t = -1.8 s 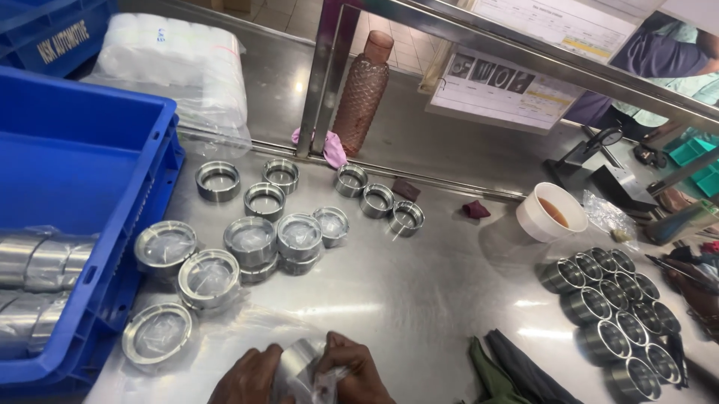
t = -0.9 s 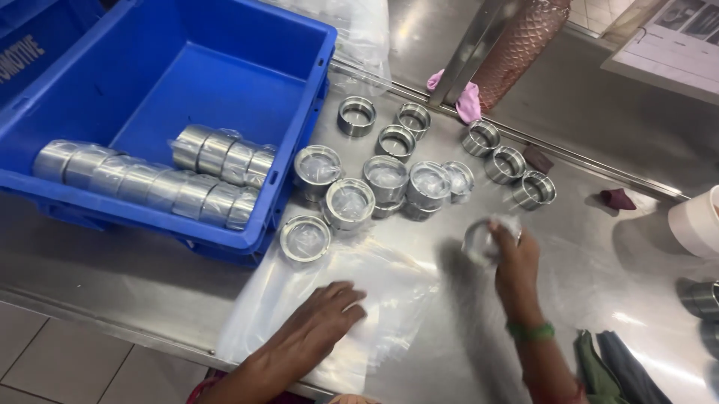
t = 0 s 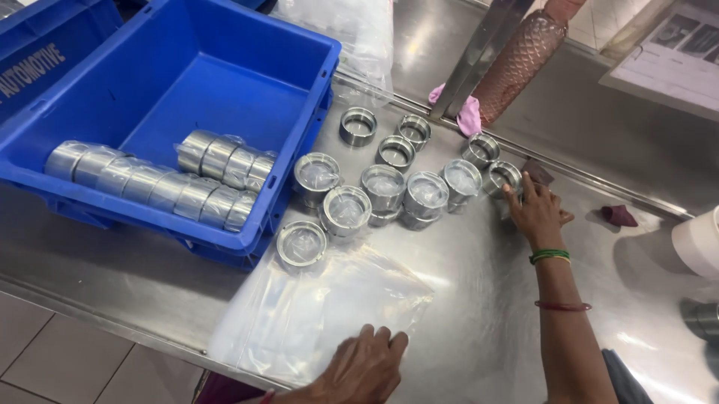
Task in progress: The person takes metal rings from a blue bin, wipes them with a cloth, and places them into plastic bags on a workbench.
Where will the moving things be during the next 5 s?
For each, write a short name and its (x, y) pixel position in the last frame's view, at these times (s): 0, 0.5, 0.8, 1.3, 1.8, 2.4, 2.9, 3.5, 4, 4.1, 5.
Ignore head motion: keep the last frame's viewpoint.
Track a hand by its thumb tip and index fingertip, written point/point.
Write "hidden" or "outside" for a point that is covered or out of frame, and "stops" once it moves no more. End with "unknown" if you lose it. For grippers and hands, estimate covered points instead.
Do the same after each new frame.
metal ring: (532, 202) (493, 262) (453, 330) (419, 332) (408, 303) (434, 301) (421, 241) (410, 242) stops
metal ring: (502, 178) (498, 225) (487, 261) (487, 261) (487, 261) (487, 261) (487, 261) (466, 324) (430, 345) (427, 348) (401, 328)
clear plastic bag: hidden (365, 306) (377, 313) (408, 329) (432, 305) (434, 301) (421, 241) (410, 242) stops
clear plastic bag: hidden hidden hidden hidden hidden hidden hidden (363, 317) (354, 321) (356, 318) (348, 308)
left hand: (384, 369)/(387, 354) (403, 357)/(389, 350) (407, 339)/(401, 341) (420, 313)/(407, 317) (399, 328)/(395, 291) (436, 335)/(421, 309) (395, 364)/(398, 356) (405, 359)/(397, 353) (394, 350)/(383, 362) (392, 348)/(382, 360) (395, 348)/(382, 341)
right hand: (503, 187)/(525, 172) (465, 273)/(484, 233) (446, 328)/(458, 283) (404, 338)/(413, 303) (426, 320)/(422, 299) (421, 310)/(434, 285) (421, 218)/(426, 217) (448, 342)/(463, 297) (417, 364)/(414, 319) (419, 369)/(416, 317) (413, 343)/(414, 305)

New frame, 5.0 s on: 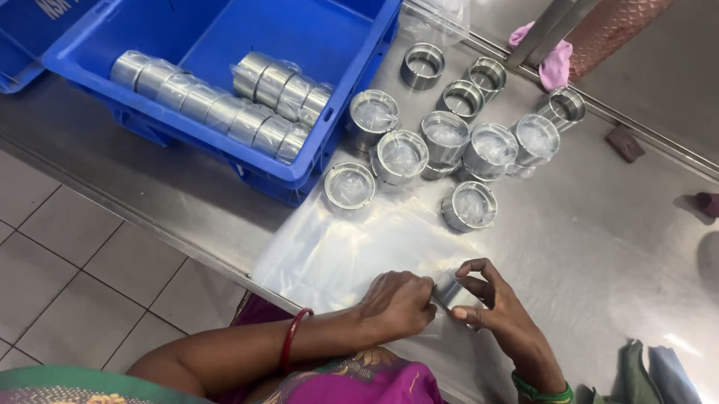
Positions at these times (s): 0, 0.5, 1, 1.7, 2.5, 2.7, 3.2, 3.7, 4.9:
metal ring: (460, 295) (510, 290) (502, 309) (485, 303) (414, 273) (460, 292) (480, 288) (508, 240) (483, 210)
clear plastic bag: (393, 264) (397, 265) (414, 269) (408, 267) (429, 277) (476, 295) (478, 290) (509, 240) (483, 210)
left hand: (434, 313)/(421, 303) (434, 316)/(431, 296) (428, 314)/(416, 309) (434, 311)/(427, 314) (498, 303)/(480, 297) (471, 313)/(478, 277) (479, 301)/(463, 266) (421, 352)/(426, 322) unknown
right hand: (456, 313)/(462, 276) (512, 286)/(505, 277) (504, 318)/(482, 298) (497, 315)/(483, 286) (446, 311)/(470, 274) (462, 309)/(469, 292) (478, 314)/(480, 284) (528, 227)/(518, 232) (493, 106)/(493, 79)

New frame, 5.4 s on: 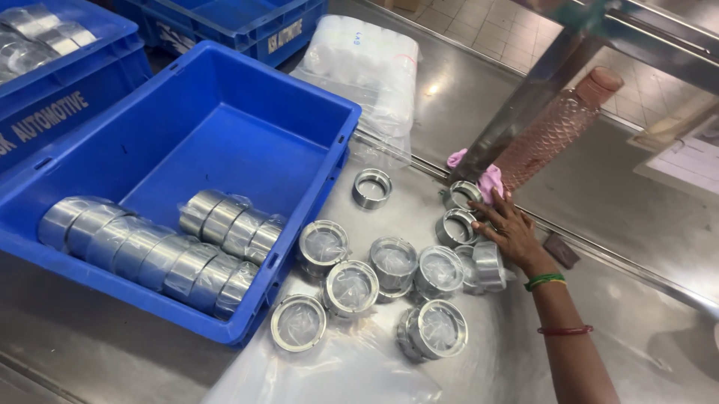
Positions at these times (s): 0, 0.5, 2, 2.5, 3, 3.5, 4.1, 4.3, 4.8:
metal ring: hidden hidden outside outside outside (550, 390) (532, 311) stops
metal ring: (464, 198) (544, 259) (562, 395) (562, 395) (562, 395) (562, 395) (543, 378) outside outside
metal ring: (457, 228) (514, 264) (507, 388) stops
clear plastic bag: hidden hidden outside outside outside (550, 390) (532, 311) stops
right hand: (471, 231)/(468, 206) (521, 276)/(541, 262) outside outside outside (552, 371)/(576, 367) (525, 358)/(534, 338) outside outside

